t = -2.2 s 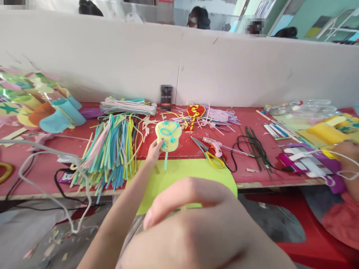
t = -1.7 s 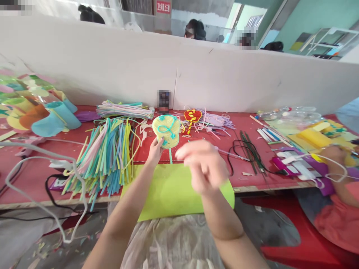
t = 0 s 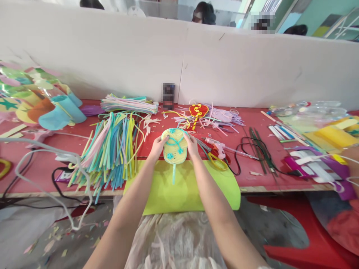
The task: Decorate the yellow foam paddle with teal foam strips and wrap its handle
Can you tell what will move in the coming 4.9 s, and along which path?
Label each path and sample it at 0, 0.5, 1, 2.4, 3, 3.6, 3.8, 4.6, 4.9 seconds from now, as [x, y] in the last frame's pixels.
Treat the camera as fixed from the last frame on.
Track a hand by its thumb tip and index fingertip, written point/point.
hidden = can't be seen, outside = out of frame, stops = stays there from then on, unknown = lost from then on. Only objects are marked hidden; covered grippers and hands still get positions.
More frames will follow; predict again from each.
yellow paddle with teal decorations and handle: [175, 146] [174, 146] [173, 139] [183, 131] [176, 126] [196, 126] [189, 131] [171, 128] [173, 130]
left hand: [169, 136]/[170, 137] [169, 136]/[170, 136] [162, 132]/[166, 133] [175, 141]/[175, 139] [172, 137]/[171, 140] [183, 147]/[184, 134] [168, 135]/[172, 132] [166, 136]/[165, 133] [167, 136]/[166, 134]
right hand: [186, 134]/[181, 135] [185, 135]/[181, 135] [184, 135]/[180, 132] [192, 132]/[192, 126] [189, 133]/[189, 127] [191, 134]/[184, 128] [193, 135]/[186, 130] [222, 148]/[224, 152] [218, 155]/[221, 159]

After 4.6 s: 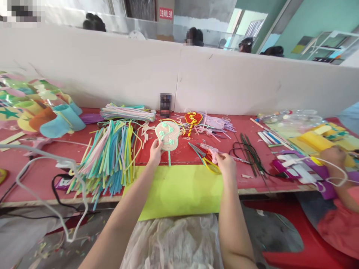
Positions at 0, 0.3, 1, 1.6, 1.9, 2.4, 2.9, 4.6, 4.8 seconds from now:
yellow paddle with teal decorations and handle: [168, 135] [169, 137] [171, 139] [170, 139] [169, 139] [171, 138] [172, 140] [175, 153] [175, 153]
pink hot glue gun: [213, 152] [212, 152] [216, 146] [214, 140] stops
left hand: [163, 142]/[162, 140] [164, 143]/[164, 140] [166, 144]/[165, 142] [165, 144]/[164, 141] [164, 144]/[163, 141] [165, 144]/[164, 142] [165, 143]/[165, 140] [170, 147]/[171, 144] [171, 148]/[171, 145]
right hand: [214, 153]/[216, 156] [212, 159]/[214, 164] [217, 151]/[219, 155] [216, 147]/[218, 150] [217, 141]/[222, 144] [177, 145]/[177, 147] [178, 146]/[177, 146] [182, 146]/[181, 144] [181, 146]/[180, 144]

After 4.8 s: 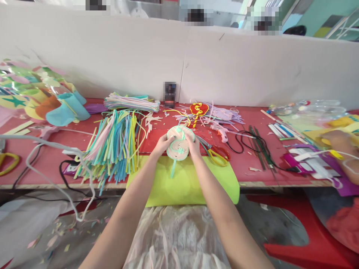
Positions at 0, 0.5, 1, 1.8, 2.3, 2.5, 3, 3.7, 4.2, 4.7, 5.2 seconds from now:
yellow paddle with teal decorations and handle: [179, 143] [180, 145] [175, 136] stops
pale yellow pipe cleaner strip: [145, 134] [145, 134] [145, 134] [144, 128] [144, 131] [145, 128] [182, 133] [188, 135] [184, 137] [182, 137] [179, 137]
left hand: [175, 137]/[176, 135] [178, 139]/[178, 136] [169, 132]/[170, 131] [151, 132]/[151, 132] [144, 138]/[144, 139] [143, 134]/[144, 134] [173, 141]/[174, 141] [165, 139]/[166, 138] [159, 135]/[158, 132] [157, 134]/[159, 132] [148, 132]/[150, 133]
right hand: [187, 135]/[185, 133] [182, 131]/[182, 130] [189, 126]/[187, 131] [183, 137]/[183, 142] [184, 138]/[181, 141] [184, 138]/[181, 139] [193, 134]/[184, 136] [200, 132]/[194, 129] [197, 133]/[194, 133] [202, 133]/[199, 130] [196, 134]/[193, 135]

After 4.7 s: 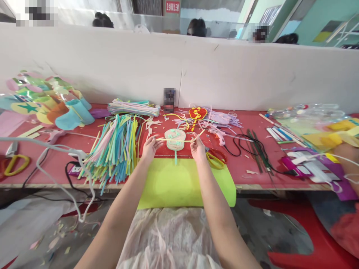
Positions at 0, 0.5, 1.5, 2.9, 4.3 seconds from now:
yellow paddle with teal decorations and handle: [175, 139] [175, 139] [175, 138] [168, 126] [174, 118]
pale yellow pipe cleaner strip: [179, 140] [176, 140] [189, 135] [189, 136] [193, 132]
left hand: [155, 138]/[158, 136] [147, 136]/[149, 137] [173, 144]/[169, 141] [166, 137]/[162, 134] [179, 142]/[176, 135]
right hand: [198, 136]/[195, 134] [192, 138]/[189, 139] [194, 139]/[191, 133] [183, 139]/[183, 139] [187, 133]/[186, 133]

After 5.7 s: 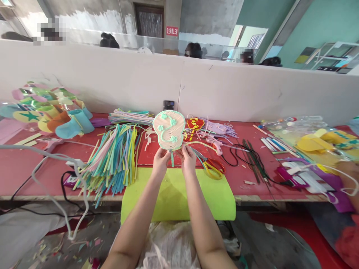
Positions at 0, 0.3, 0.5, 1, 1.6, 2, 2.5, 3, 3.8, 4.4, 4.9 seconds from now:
yellow paddle with teal decorations and handle: [169, 130] [168, 130] [168, 131] [167, 131] [165, 130] [169, 130] [170, 130] [174, 130] [179, 132] [204, 143] [206, 142]
pale yellow pipe cleaner strip: [193, 143] [195, 144] [193, 143] [191, 142] [190, 137] [192, 134] [189, 136] [191, 132] [182, 134] [176, 136] [175, 142]
left hand: [171, 151]/[169, 146] [171, 151]/[169, 145] [173, 152]/[170, 146] [172, 151]/[169, 145] [171, 151]/[168, 144] [174, 152]/[171, 145] [174, 153]/[172, 145] [173, 153]/[174, 148] [176, 155]/[176, 153] [185, 159]/[185, 166] [187, 158]/[188, 160]
right hand: [184, 146]/[181, 141] [184, 146]/[181, 144] [184, 145]/[182, 145] [180, 147]/[180, 147] [179, 148]/[179, 145] [179, 149]/[179, 145] [177, 147]/[177, 147] [180, 147]/[179, 148] [180, 149]/[178, 150] [186, 154]/[184, 154] [187, 153]/[182, 156]

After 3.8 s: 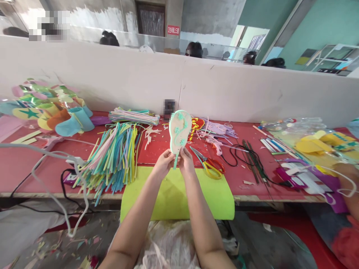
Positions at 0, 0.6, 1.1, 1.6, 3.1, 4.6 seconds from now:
yellow paddle with teal decorations and handle: [179, 132] [205, 142] [206, 142] [199, 138] [192, 133] [190, 136]
pale yellow pipe cleaner strip: [183, 134] [176, 136] [176, 141] [158, 135] [141, 161] [140, 165]
left hand: [176, 154]/[176, 152] [185, 158]/[185, 165] [187, 158]/[188, 160] [183, 155]/[181, 157] [178, 149]/[178, 150] [179, 156]/[177, 153]
right hand: [181, 148]/[178, 149] [187, 154]/[184, 154] [187, 153]/[183, 156] unknown

